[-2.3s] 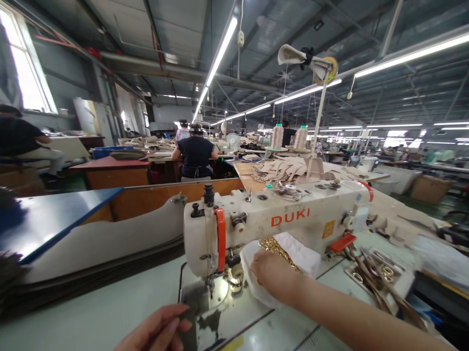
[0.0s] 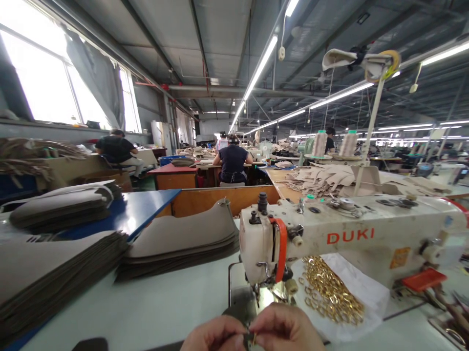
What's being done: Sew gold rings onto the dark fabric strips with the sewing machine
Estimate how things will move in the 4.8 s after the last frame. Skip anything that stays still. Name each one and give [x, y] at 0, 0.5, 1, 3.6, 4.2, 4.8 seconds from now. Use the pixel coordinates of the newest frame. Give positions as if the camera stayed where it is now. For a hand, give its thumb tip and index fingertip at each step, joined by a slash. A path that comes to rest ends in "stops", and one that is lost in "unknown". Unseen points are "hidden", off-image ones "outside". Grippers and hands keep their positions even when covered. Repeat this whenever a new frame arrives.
dark fabric panel: [139, 347] [139, 347] [139, 347] hidden outside outside
right hand: [253, 347]/[250, 335] [254, 344]/[250, 334] [250, 342]/[256, 337] [258, 335]/[260, 342] [259, 327]/[259, 338] [268, 344]/[269, 350]

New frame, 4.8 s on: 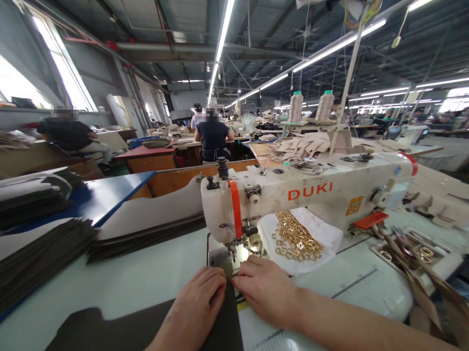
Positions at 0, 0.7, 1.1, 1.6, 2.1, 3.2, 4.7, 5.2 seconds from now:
dark fabric panel: [147, 327] [145, 327] [147, 326] [151, 321] [148, 320] [154, 316] [167, 287] [158, 295]
left hand: [222, 282]/[229, 291] [224, 281]/[231, 290] [222, 281]/[229, 291] [224, 279]/[233, 285] [224, 278]/[233, 286] [222, 283]/[233, 286] [230, 254]/[235, 259] [223, 267]/[233, 261]
right hand: [240, 289]/[241, 294] [251, 308]/[249, 305] [235, 333]/[242, 321] [229, 328]/[233, 320] [230, 320]/[232, 307] [229, 315]/[230, 301] [240, 277]/[238, 275] [238, 294]/[237, 291]

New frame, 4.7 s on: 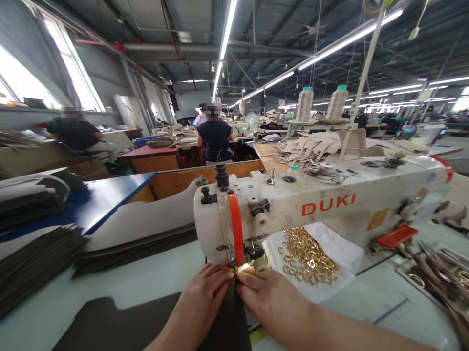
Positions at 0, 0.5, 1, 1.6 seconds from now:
dark fabric panel: [154, 320] [144, 328] [150, 321] [147, 322]
left hand: [231, 276]/[236, 280] [223, 289]/[234, 280] stops
right hand: [242, 300]/[240, 298] [239, 324]/[238, 320] [240, 317]/[242, 316] [240, 315]/[241, 315]

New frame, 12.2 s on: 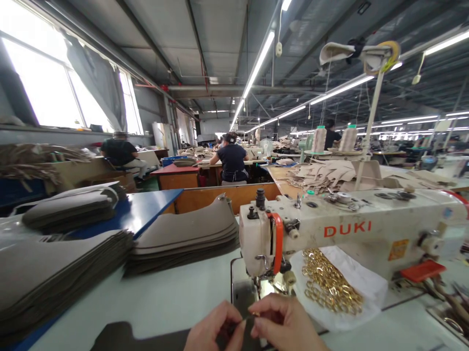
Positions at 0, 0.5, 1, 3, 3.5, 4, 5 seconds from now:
dark fabric panel: [161, 341] [161, 341] [161, 341] [161, 341] outside outside outside
gold ring: [256, 314] [251, 326] [252, 324] hidden [249, 328] hidden hidden
right hand: [254, 328]/[248, 317] [250, 333]/[243, 329] [250, 326]/[252, 326] [257, 339]/[255, 340] [260, 335]/[260, 338] unknown

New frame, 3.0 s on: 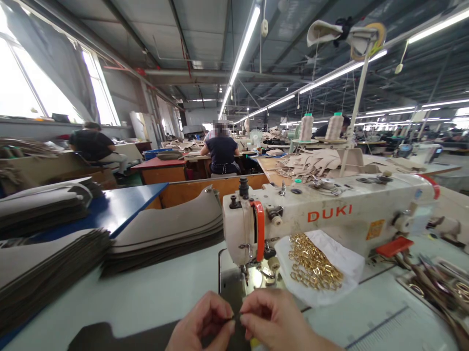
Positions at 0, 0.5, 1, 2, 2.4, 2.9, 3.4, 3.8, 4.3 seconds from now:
dark fabric panel: [150, 337] [152, 349] outside outside outside outside outside outside outside

